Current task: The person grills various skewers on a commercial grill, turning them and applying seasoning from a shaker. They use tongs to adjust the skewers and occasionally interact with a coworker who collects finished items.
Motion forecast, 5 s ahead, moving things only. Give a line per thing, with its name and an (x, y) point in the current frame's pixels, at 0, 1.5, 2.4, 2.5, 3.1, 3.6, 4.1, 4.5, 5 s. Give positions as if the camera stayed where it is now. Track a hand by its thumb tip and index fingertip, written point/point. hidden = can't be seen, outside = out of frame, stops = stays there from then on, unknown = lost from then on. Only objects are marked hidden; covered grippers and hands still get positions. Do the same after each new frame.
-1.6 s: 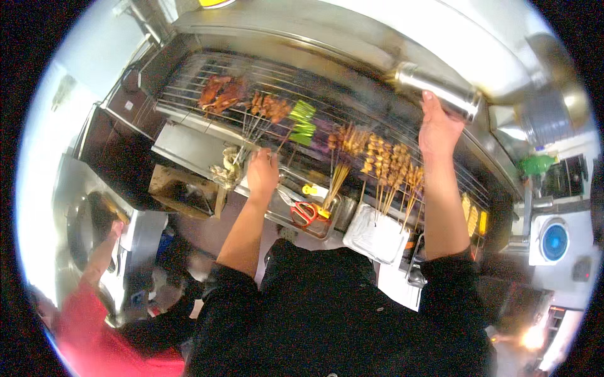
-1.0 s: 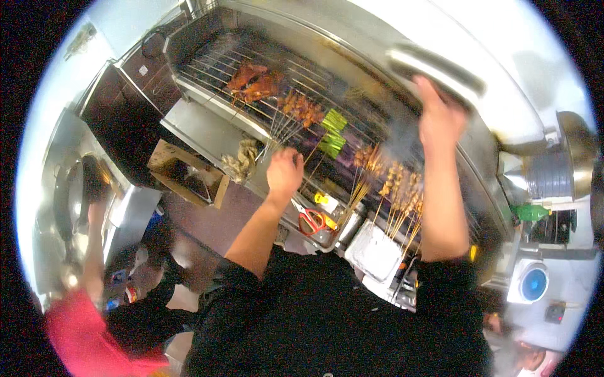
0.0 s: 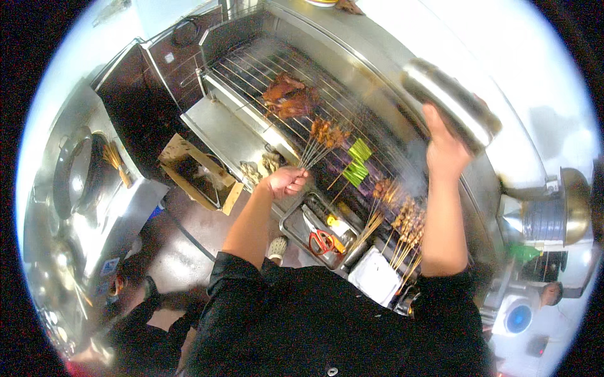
steel seasoning shaker: (451, 104) (426, 134) (430, 126) (413, 113) (443, 123) (444, 152) (438, 171) (437, 186) (440, 190)
green pepper skewers: (357, 162) (357, 162) (357, 162) (357, 162) (357, 162) (357, 162) (359, 162) (361, 162) (362, 175)
left hand: (305, 170)/(307, 176) (310, 169)/(301, 166) (311, 166)/(306, 169) (312, 167)/(309, 170) (312, 174)/(316, 179) (323, 212)/(320, 211) (328, 184)/(330, 189) (327, 193)/(329, 196) (324, 208)/(316, 202)
right hand: (417, 98)/(435, 91) (404, 135)/(428, 122) (400, 119)/(423, 110) (398, 121)/(425, 109) (423, 125)/(448, 116) (428, 152)/(446, 145) (417, 171)/(442, 158) (417, 186)/(445, 172) (416, 187)/(449, 175)

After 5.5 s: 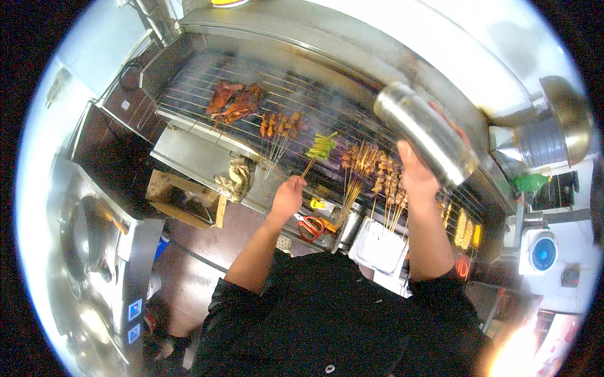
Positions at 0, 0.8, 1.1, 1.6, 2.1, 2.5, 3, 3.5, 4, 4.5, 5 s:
steel seasoning shaker: (425, 135) (398, 100) (387, 105) (386, 88) (400, 108) (402, 116) (445, 151) (447, 145) (458, 142) (426, 127) (440, 151)
left hand: (301, 181)/(300, 183) (302, 183)/(293, 179) (299, 185)/(290, 178) (300, 184)/(294, 179) (302, 179)/(298, 179) (308, 183)/(302, 180) (347, 200)/(347, 207) (351, 201)/(357, 204) (344, 198)/(345, 199) (338, 203)/(329, 197) (343, 200)/(340, 204)
right hand: (385, 135)/(432, 113) (405, 104)/(393, 95) (399, 95)/(385, 93) (380, 92)/(397, 74) (368, 110)/(396, 86) (379, 122)/(410, 97) (419, 142)/(444, 126) (439, 151)/(458, 133) (430, 146)/(455, 124) (418, 135)/(441, 115) (420, 149)/(446, 134)

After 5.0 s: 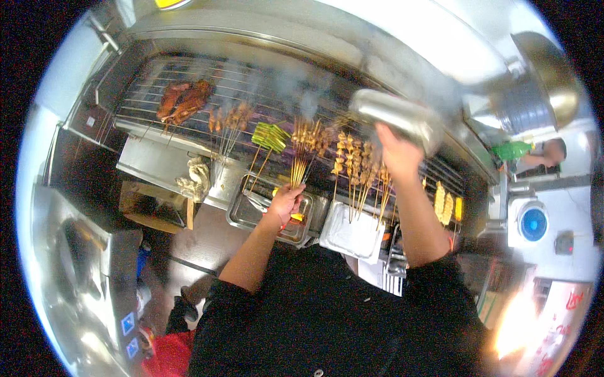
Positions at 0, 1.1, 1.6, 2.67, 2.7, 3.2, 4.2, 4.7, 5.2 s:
steel seasoning shaker: (395, 120) (428, 148) (448, 116) (405, 153) (406, 156) (393, 146) (450, 107) (439, 132) (454, 134)
small bunch of diced meat skewers: (341, 154) (338, 158) (344, 156) (339, 157) (339, 156) (327, 162) (339, 150) stops
left hand: (303, 186)/(300, 191) (337, 197)/(330, 197) (330, 193)/(328, 195) (324, 193)/(328, 195) (324, 195)/(327, 196) (307, 202)/(310, 195) (322, 194)/(328, 195) (329, 194)/(334, 194) (352, 204)/(355, 205)
right hand: (371, 121)/(402, 100) (410, 150)/(429, 130) (424, 121)/(435, 102) (403, 165)/(421, 147) (399, 165)/(417, 147) (396, 148)/(385, 147) (432, 101)/(444, 91) (425, 138)/(447, 120) (445, 133)/(454, 124)

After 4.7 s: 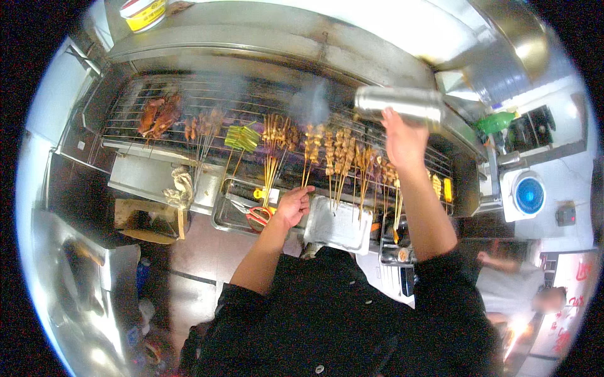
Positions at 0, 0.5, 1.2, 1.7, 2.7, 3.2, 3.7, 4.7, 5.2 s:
steel seasoning shaker: (399, 106) (418, 106) (426, 129) (423, 95) (433, 127) (421, 137) (415, 153) (465, 146) (434, 136)
large bunch of diced meat skewers: (340, 152) (343, 153) (351, 161) (351, 150) (338, 153) stops
left hand: (307, 188)/(312, 188) (331, 196)/(336, 197) (334, 194)/(323, 196) (333, 186)/(338, 193) (329, 200)/(336, 198) (329, 202)/(335, 202) (331, 202)/(339, 202) (349, 204)/(345, 205) (347, 203)/(347, 203)
right hand: (385, 114)/(407, 93) (407, 106)/(416, 96) (413, 132)/(419, 116) (413, 97)/(417, 88) (416, 124)/(427, 113) (399, 136)/(414, 123) (400, 158)/(414, 140) (441, 143)/(447, 128) (428, 143)/(436, 128)

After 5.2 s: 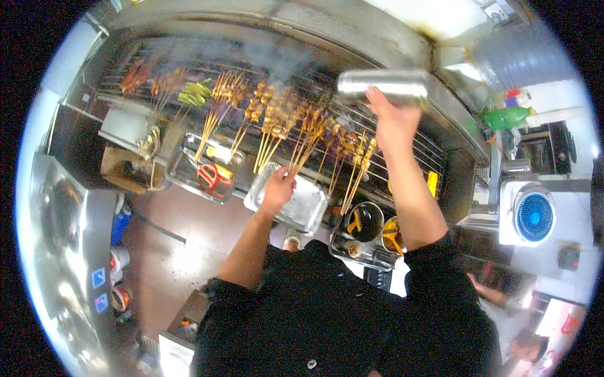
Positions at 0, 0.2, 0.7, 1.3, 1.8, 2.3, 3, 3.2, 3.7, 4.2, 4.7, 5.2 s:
steel seasoning shaker: (383, 88) (383, 88) (406, 109) (418, 141) (438, 134) (434, 144) (446, 119) (454, 130) (432, 124) (430, 132) (440, 144) (463, 139)
left hand: (293, 172)/(295, 173) (291, 170)/(294, 171) (296, 171)/(299, 173) (313, 208)/(306, 205) (326, 181)/(322, 178) (332, 180)/(337, 185) (332, 181)/(324, 176) (328, 183)/(322, 176) (333, 176)/(338, 177) (326, 182)/(330, 184) (347, 199)/(340, 196) (351, 192)/(354, 194)
right hand: (370, 95)/(388, 79) (367, 91)/(387, 78) (376, 107)/(392, 99) (401, 145)/(417, 133) (417, 129)/(424, 122) (451, 139)/(431, 127) (444, 123)/(454, 109) (444, 135)/(456, 118) (426, 130)/(436, 118) (423, 141)/(434, 127) (430, 147)/(439, 136) (449, 137)/(455, 129)

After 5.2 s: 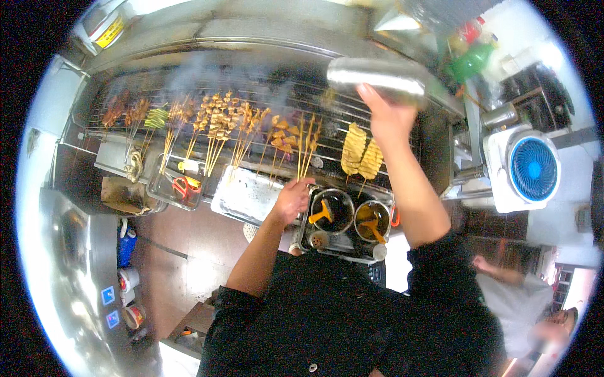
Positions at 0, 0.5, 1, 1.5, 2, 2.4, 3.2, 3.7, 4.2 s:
steel seasoning shaker: (376, 79) (352, 104) (385, 108) (344, 253) (363, 245) (363, 245) (363, 245) hidden hidden
left hand: (304, 180)/(311, 182) (302, 183)/(307, 183) (302, 194)/(302, 200) (232, 227)/(232, 216) (232, 224)/(237, 217) (288, 231)/(302, 257) (392, 328)/(385, 335) (438, 313)/(435, 318) (463, 303)/(461, 306)
right hand: (356, 82)/(367, 72) (339, 111)/(349, 98) (362, 116)/(374, 105) (356, 243)/(340, 246) (334, 298)/(329, 299) (284, 278)/(303, 266) (357, 353)/(362, 351) (414, 364)/(416, 361) (485, 364)/(485, 367)

